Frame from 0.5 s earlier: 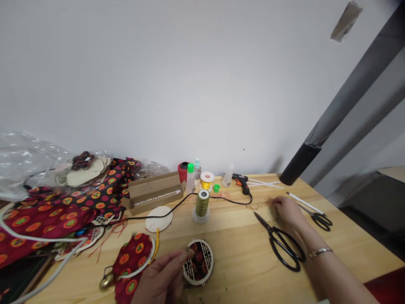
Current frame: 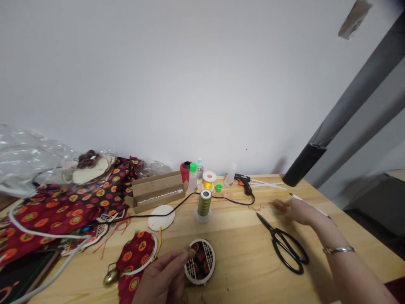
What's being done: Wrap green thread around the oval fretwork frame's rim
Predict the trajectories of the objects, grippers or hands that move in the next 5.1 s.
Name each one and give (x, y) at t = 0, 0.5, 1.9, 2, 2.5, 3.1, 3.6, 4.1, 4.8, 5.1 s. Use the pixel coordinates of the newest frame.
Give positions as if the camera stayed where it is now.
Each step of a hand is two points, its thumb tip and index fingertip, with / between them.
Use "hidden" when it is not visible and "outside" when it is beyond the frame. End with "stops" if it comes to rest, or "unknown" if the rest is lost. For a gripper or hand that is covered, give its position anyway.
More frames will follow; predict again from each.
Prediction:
small green thread bundle: (191, 252) (189, 251) (189, 254) (189, 254) (187, 257) (184, 257) (184, 257) (183, 256) (187, 255) (200, 248)
small open cardboard box: (158, 190) (158, 190) (158, 190) (158, 190) (154, 192) (154, 199) (155, 199) (154, 201) (160, 191) (160, 191)
left hand: (189, 252)/(192, 256) (186, 251)/(188, 255) (188, 254)/(190, 260) (188, 252)/(190, 259) (183, 254)/(185, 261) (180, 255)/(182, 264) (180, 255)/(182, 264) (181, 254)/(182, 262) (184, 253)/(188, 260) (199, 247)/(203, 255)
right hand: (286, 194)/(285, 194) (250, 186)/(250, 181) (224, 218)/(225, 226) (215, 230)/(218, 240) (173, 206)/(167, 204) (173, 207)/(169, 210) (173, 208)/(170, 210) (172, 209)/(169, 211) (190, 220)/(187, 228) (211, 229)/(198, 235)

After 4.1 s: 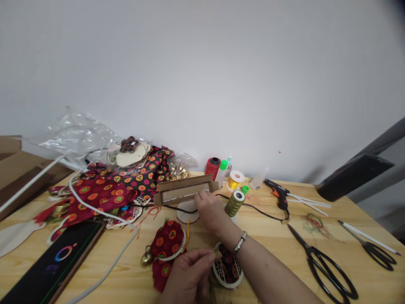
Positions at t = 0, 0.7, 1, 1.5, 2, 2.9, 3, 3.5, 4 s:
small green thread bundle: (217, 254) (224, 255) (239, 252) (247, 254) (239, 249) (237, 248) (237, 249) (238, 248) hidden
tangle of red and green threads: (314, 224) (314, 224) (314, 224) (314, 224) (314, 224) (314, 224) (314, 224) (314, 224) (321, 217)
small open cardboard box: (185, 191) (191, 182) stops
large black scissors: (320, 261) (320, 261) (320, 261) (320, 261) (321, 257) (309, 284) (326, 262) (304, 261) (310, 263)
left hand: (217, 252)/(215, 259) (222, 253)/(223, 259) (240, 251)/(242, 259) (248, 253)/(249, 263) (241, 250)/(240, 253) (238, 249)/(238, 251) (238, 249)/(237, 251) (241, 249)/(239, 251) unknown
right hand: (200, 201)/(197, 203) (225, 218)/(221, 226) (252, 234)/(234, 236) (255, 257)/(233, 246) (330, 271)/(324, 255) (323, 301)/(301, 270) (337, 277)/(325, 258) (310, 274)/(294, 253) (330, 216)/(329, 219)

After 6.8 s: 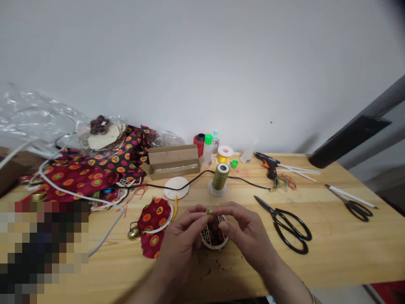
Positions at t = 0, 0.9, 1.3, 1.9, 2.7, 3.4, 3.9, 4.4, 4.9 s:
small green thread bundle: (210, 215) (211, 218) (211, 219) (211, 218) (212, 217) (213, 220) stops
left hand: (209, 217)/(209, 217) (211, 219)/(213, 221) (211, 219)/(213, 221) (212, 220)/(212, 221) (212, 219)/(212, 216) (210, 220)/(210, 220) (212, 222)/(211, 220) (213, 222)/(215, 220) (214, 222)/(215, 227)
right hand: (217, 223)/(212, 215) (220, 214)/(222, 226) (220, 215)/(223, 222) (219, 221)/(214, 225) (221, 217)/(218, 218) (217, 223)/(205, 218) (216, 225)/(220, 233) (217, 223)/(219, 234) (221, 219)/(219, 221)

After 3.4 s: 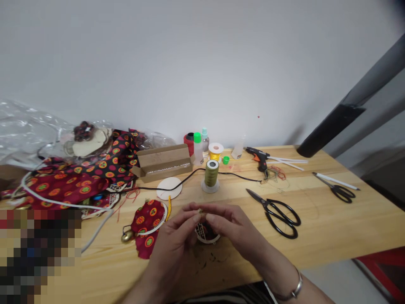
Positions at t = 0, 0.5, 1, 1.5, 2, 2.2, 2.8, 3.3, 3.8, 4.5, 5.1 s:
left hand: (201, 216)/(201, 215) (202, 217)/(202, 216) (203, 218)/(206, 215) (204, 217)/(206, 222) (202, 214)/(204, 221) (204, 216)/(205, 223) (203, 218)/(205, 224) (204, 219)/(206, 220) (203, 216)/(199, 229) (202, 215)/(201, 226) (202, 214)/(202, 226)
right hand: (206, 218)/(195, 213) (206, 219)/(210, 226) (207, 217)/(209, 228) (211, 214)/(210, 216) (214, 219)/(209, 221) (214, 216)/(209, 219) (213, 217)/(207, 215) (211, 216)/(209, 218) (211, 218)/(207, 214) (212, 213)/(209, 218) (209, 212)/(204, 213)

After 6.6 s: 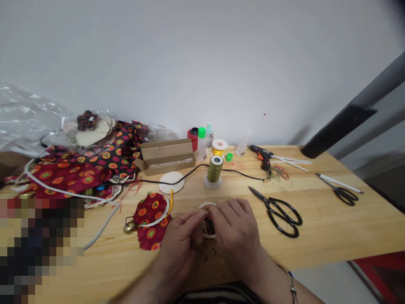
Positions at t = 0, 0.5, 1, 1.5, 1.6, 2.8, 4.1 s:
left hand: (206, 211)/(205, 222) (205, 211)/(204, 225) (206, 210)/(206, 220) (204, 209)/(201, 222) (204, 209)/(202, 221) (203, 208)/(204, 216) (205, 209)/(208, 213)
right hand: (213, 212)/(209, 213) (215, 213)/(209, 215) (218, 213)/(216, 219) (215, 211)/(208, 210) (215, 210)/(208, 210) (206, 219)/(206, 210) (214, 214)/(211, 214)

